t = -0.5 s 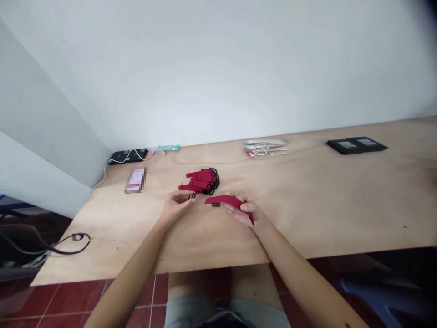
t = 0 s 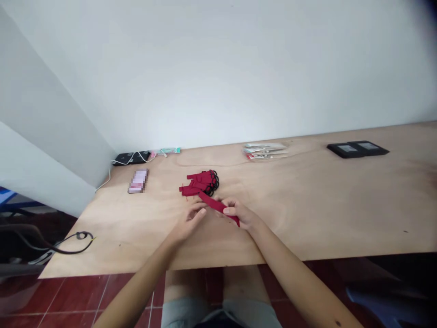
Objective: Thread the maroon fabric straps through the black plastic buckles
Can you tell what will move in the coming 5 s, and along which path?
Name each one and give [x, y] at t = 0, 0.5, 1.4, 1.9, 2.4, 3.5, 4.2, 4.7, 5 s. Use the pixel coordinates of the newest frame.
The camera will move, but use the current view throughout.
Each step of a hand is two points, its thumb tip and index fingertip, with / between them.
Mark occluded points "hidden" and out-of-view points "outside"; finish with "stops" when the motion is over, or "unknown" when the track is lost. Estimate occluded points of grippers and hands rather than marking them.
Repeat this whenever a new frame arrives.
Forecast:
maroon fabric strap: [221, 207] [168, 209] [169, 202] stops
maroon fabric strap: hidden [192, 192] [200, 189] [197, 191] [202, 202] [210, 200] [216, 200] stops
black plastic buckle: [198, 202] [205, 208] stops
black plastic buckle: hidden hidden hidden [203, 190] [207, 201] [207, 201] [207, 199] [206, 202] [204, 201]
black plastic buckle: hidden hidden hidden [208, 190] [213, 201] [216, 201] hidden hidden hidden
left hand: [208, 209]/[211, 206] [171, 195]/[173, 203] [203, 188]/[206, 185] [196, 190]/[192, 191] [201, 201]/[196, 201] [204, 199]/[203, 195] [207, 201]/[205, 196] [208, 206]/[206, 198] [209, 207]/[205, 198]
right hand: [223, 212]/[228, 215] [213, 197]/[217, 203] [209, 206]/[210, 203] [209, 205]/[210, 200] [208, 207]/[207, 196] [207, 206]/[207, 198] [207, 204]/[208, 196] [216, 194]/[209, 199] [208, 204]/[207, 196]

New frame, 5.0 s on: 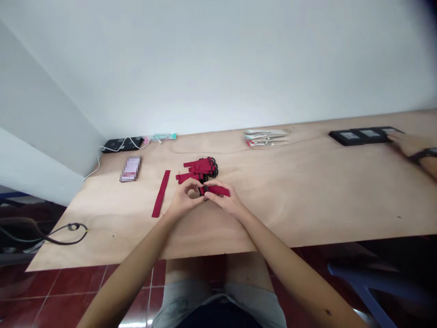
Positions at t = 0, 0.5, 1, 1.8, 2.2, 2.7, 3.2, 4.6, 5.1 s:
maroon fabric strap: [217, 190] [219, 190] [197, 181] [212, 198] [210, 196] [226, 179] [229, 179] [161, 194] [163, 193]
black plastic buckle: [202, 190] [203, 191] [204, 193] [206, 197] [206, 198] [205, 197] [205, 200] [207, 206] [204, 200]
black plastic buckle: hidden hidden [220, 180] [212, 186] [208, 189] [208, 189] [208, 189] hidden hidden
left hand: [207, 196]/[202, 187] [206, 195]/[201, 189] [188, 183]/[183, 181] [206, 203]/[207, 194] [208, 204]/[197, 197] [210, 202]/[204, 197] [211, 207]/[212, 199] [160, 188]/[160, 183] [194, 181]/[197, 176]
right hand: [206, 193]/[205, 185] [206, 196]/[207, 186] [217, 186]/[217, 178] [211, 193]/[208, 191] [213, 191]/[213, 189] [222, 181]/[223, 182] [226, 177]/[228, 176] [197, 210]/[195, 194] [196, 202]/[195, 196]

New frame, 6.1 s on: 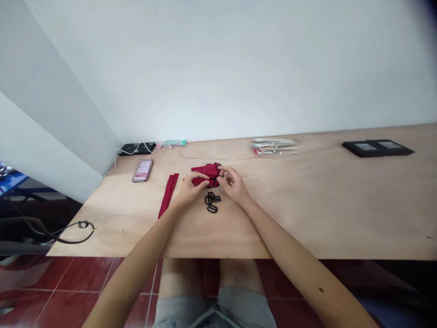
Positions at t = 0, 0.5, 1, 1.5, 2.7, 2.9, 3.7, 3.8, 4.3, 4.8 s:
maroon fabric strap: [201, 182] [204, 182] [208, 179] [211, 180] [214, 180] [215, 181] [214, 181] [221, 182] [223, 182] [217, 180]
black plastic buckle: [211, 183] [209, 183] [211, 178] [209, 180] [212, 180] [213, 180] [205, 182] [204, 184] [207, 185] [198, 182]
right hand: [218, 178]/[218, 170] [210, 186]/[211, 179] [209, 183]/[210, 176] [208, 184]/[211, 174] [212, 185]/[214, 177] [213, 185]/[215, 178] [216, 187]/[219, 179] [219, 186]/[224, 182] [213, 190]/[211, 177] [217, 184]/[215, 174]

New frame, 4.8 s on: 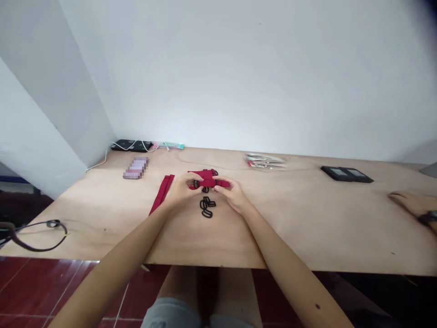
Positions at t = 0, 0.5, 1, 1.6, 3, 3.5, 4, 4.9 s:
maroon fabric strap: [215, 183] [201, 177] [200, 187] [230, 177] [164, 186] [164, 188] [164, 188] hidden
maroon fabric strap: hidden [191, 189] [191, 189] [191, 189] [191, 189] [195, 186] [197, 190] [199, 180]
black plastic buckle: [196, 184] hidden hidden [209, 195] hidden hidden hidden hidden
left hand: [204, 187]/[204, 181] [194, 176]/[193, 171] [200, 178]/[203, 179] [213, 202]/[214, 195] [167, 178]/[164, 180] [197, 188]/[197, 189] [200, 195]/[197, 190] [198, 182]/[196, 178]
right hand: [215, 187]/[213, 177] [221, 182]/[221, 173] [210, 196]/[209, 188] [235, 172]/[234, 173] [206, 192]/[212, 202] [219, 179]/[211, 194] [218, 190]/[220, 214] [221, 190]/[221, 198]

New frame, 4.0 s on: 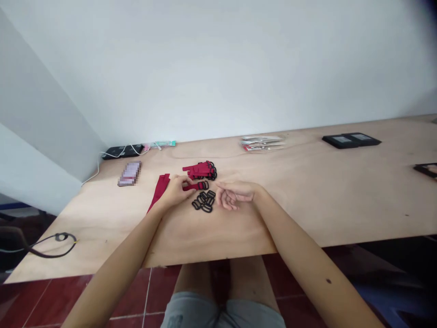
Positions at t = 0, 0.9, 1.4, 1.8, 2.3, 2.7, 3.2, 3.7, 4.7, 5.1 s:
maroon fabric strap: [193, 186] [193, 176] [194, 181] [198, 177] [199, 177] [201, 182] [203, 181] stops
black plastic buckle: [201, 185] [200, 176] [203, 181] [204, 176] [201, 180] stops
left hand: [197, 191]/[194, 186] [192, 178]/[191, 174] [196, 182]/[195, 178] [194, 179]/[194, 175] [198, 181]/[195, 178] [199, 184]/[198, 181] [198, 182]/[196, 177] [198, 183]/[196, 178] [202, 186]/[200, 178] [202, 187]/[201, 176]
right hand: [214, 183]/[220, 206] [217, 182]/[219, 190] [203, 186]/[202, 176] [203, 181]/[204, 173] [203, 183]/[203, 174] [200, 190]/[201, 181] [200, 186]/[202, 178] [199, 188]/[200, 180] [200, 187]/[201, 180] [202, 184]/[203, 181]

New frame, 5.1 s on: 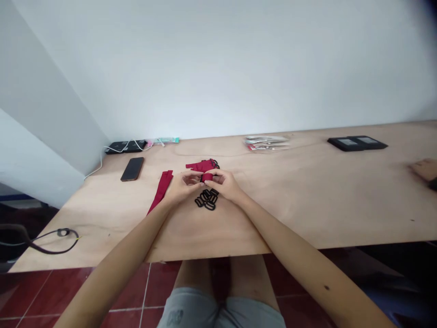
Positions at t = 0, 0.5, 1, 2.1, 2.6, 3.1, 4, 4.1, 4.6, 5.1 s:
maroon fabric strap: [209, 177] [215, 174] [214, 179] [193, 174] [206, 182] [223, 173] [193, 177] [184, 171] [160, 194] [160, 193]
black plastic buckle: [202, 178] [201, 177] [198, 182] [191, 172] [202, 179] [197, 176] [196, 205] stops
left hand: [205, 184]/[204, 174] [204, 184]/[201, 173] [203, 186]/[201, 179] [189, 171]/[188, 167] [202, 181]/[200, 176] [195, 175]/[193, 172] [193, 171]/[194, 173] [184, 166]/[184, 165] [166, 189]/[163, 179] [196, 174]/[200, 173]
right hand: [205, 182]/[206, 178] [208, 176]/[203, 171] [204, 184]/[203, 175] [208, 181]/[205, 183] [208, 184]/[211, 188] [230, 169]/[231, 176] [210, 176]/[213, 189] [213, 170]/[218, 186] [215, 171]/[214, 165] [213, 172]/[213, 167]

